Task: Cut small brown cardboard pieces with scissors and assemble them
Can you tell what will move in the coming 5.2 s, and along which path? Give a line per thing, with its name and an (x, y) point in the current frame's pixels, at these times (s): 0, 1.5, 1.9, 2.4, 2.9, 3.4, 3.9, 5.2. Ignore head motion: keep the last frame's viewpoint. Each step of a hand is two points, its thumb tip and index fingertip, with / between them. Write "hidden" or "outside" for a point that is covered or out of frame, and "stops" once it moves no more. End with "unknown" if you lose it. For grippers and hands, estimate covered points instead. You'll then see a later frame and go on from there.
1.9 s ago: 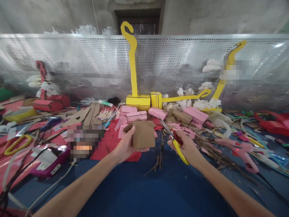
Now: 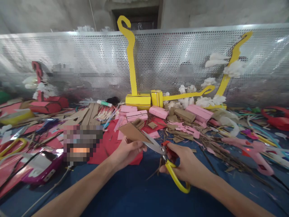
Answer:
scissors with yellow and red handles: (166, 159) (168, 158) (168, 155) (171, 154) (167, 156) (174, 143) hidden (170, 150)
flat brown cardboard square: (134, 134) (139, 135) (139, 134) (142, 137) (143, 139) (143, 135) (144, 135) (140, 132)
left hand: (144, 143)/(143, 135) (148, 143)/(147, 132) (147, 142)/(146, 132) (149, 146)/(149, 135) (150, 148)/(152, 138) (143, 135)/(143, 129) (140, 130)/(139, 122) (146, 142)/(132, 116)
right hand: (159, 167)/(171, 160) (160, 165)/(170, 160) (161, 164)/(168, 160) (163, 159)/(164, 150) (159, 168)/(168, 162) (166, 145)/(169, 145) unknown

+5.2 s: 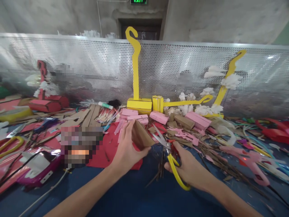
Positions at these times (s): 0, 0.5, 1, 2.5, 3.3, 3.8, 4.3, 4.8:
flat brown cardboard square: (142, 136) (140, 134) (139, 134) (141, 136) (144, 138) (147, 140) (146, 139) (151, 144)
left hand: (147, 146)/(135, 120) (147, 145)/(133, 120) (146, 144)/(133, 120) (147, 146)/(134, 121) (148, 149)/(138, 123) (151, 151)/(141, 125) (149, 149)/(140, 124) (151, 155)/(146, 128)
right hand: (164, 163)/(168, 151) (162, 167)/(169, 161) (162, 166)/(171, 162) (161, 166)/(171, 164) (161, 163)/(166, 157) (158, 165)/(169, 164) (158, 162)/(171, 163) (160, 163)/(167, 161)

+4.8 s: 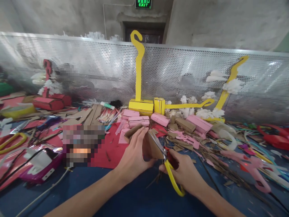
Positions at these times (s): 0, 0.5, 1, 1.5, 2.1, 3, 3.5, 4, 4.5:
scissors with yellow and red handles: (167, 162) (168, 158) (169, 157) (168, 159) (175, 156) (174, 153) (184, 144) (182, 143) (182, 162)
flat brown cardboard square: (152, 146) (153, 145) (152, 145) (153, 147) (150, 144) (142, 138) (146, 149) (151, 160) (151, 160)
left hand: (152, 157)/(148, 129) (153, 156)/(146, 128) (152, 156)/(148, 129) (152, 158)/(148, 130) (157, 161)/(148, 128) (135, 132)/(148, 129) (139, 135)/(145, 125) (141, 141)/(133, 123) (136, 134)/(133, 124)
right hand: (160, 165)/(168, 163) (159, 162)/(169, 165) (163, 158)/(168, 157) (160, 162)/(171, 163) (166, 156)/(167, 148) (167, 152)/(169, 146) (175, 143)/(176, 141) (175, 145)/(180, 141) (165, 161)/(163, 147)

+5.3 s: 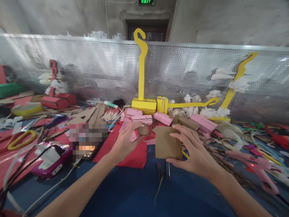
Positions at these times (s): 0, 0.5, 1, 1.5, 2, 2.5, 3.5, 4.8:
flat brown cardboard square: (168, 143) (166, 145) (165, 143) (171, 146) (169, 149) (170, 150) (164, 146) (139, 112)
small open brown cardboard box: (141, 131) (149, 137) (147, 134) (147, 135) (149, 140) (149, 143) (148, 138) (144, 141)
left hand: (142, 136)/(144, 126) (144, 142)/(152, 136) (143, 141)/(155, 137) (143, 140)/(148, 129) (147, 146)/(152, 133) (150, 151)/(154, 138) (148, 144)/(154, 135) (137, 128)/(145, 129)
right hand: (168, 157)/(169, 136) (168, 161)/(167, 140) (171, 144)/(170, 129) (176, 139)/(171, 135) (172, 142)/(169, 145) (172, 142)/(167, 141) (169, 142)/(167, 139) (184, 147)/(185, 146)

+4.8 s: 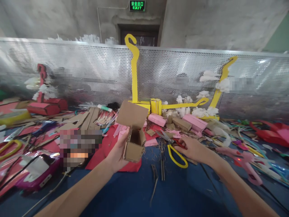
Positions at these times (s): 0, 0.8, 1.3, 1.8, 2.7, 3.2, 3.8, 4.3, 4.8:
scissors with yellow and red handles: (174, 149) (180, 131) (174, 145) (177, 149) (187, 159) (187, 159) hidden hidden (173, 147)
flat brown cardboard square: (132, 115) (137, 117) (140, 119) (156, 132) (170, 147) (164, 131) (162, 134) (161, 134) (150, 127)
small open brown cardboard box: (135, 144) (137, 146) (142, 148) (150, 170) (151, 180) (145, 162) (147, 162) (149, 160) (149, 148)
left hand: (131, 131)/(139, 131) (133, 132)/(141, 134) (136, 134)/(143, 138) (148, 145)/(154, 148) (149, 150)/(156, 154) (144, 139)/(153, 139) (144, 141)/(154, 144) (144, 141)/(152, 142) (138, 135)/(142, 135)
right hand: (178, 147)/(179, 145) (178, 133)/(183, 128) (173, 142)/(177, 143) (164, 141)/(164, 145) (173, 136)/(170, 131) (170, 136)/(170, 122) (166, 140)/(166, 125) (166, 139)/(164, 129) (174, 152)/(175, 148)

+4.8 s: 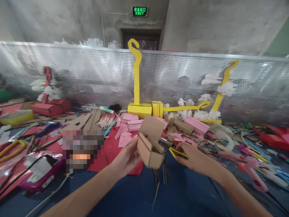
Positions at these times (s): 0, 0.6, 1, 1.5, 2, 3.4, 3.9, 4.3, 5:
scissors with yellow and red handles: (175, 150) (176, 149) (181, 145) (178, 144) (173, 155) (166, 161) (165, 161) stops
flat brown cardboard square: (152, 129) (146, 124) (150, 123) (144, 120) (139, 119) (148, 124) stops
small open brown cardboard box: (150, 151) (151, 148) (141, 139) (131, 133) (131, 133) (136, 137) stops
left hand: (140, 137)/(144, 137) (140, 135)/(140, 132) (142, 143)/(143, 131) (136, 139)/(140, 128) (134, 134)/(135, 125) (139, 142)/(143, 133) stops
right hand: (175, 155)/(177, 151) (184, 154)/(182, 151) (185, 149)/(184, 143) (177, 145)/(174, 149) (170, 156)/(165, 154) (162, 161)/(161, 164) (167, 165)/(159, 166) (167, 164)/(159, 165) (157, 165)/(161, 165)

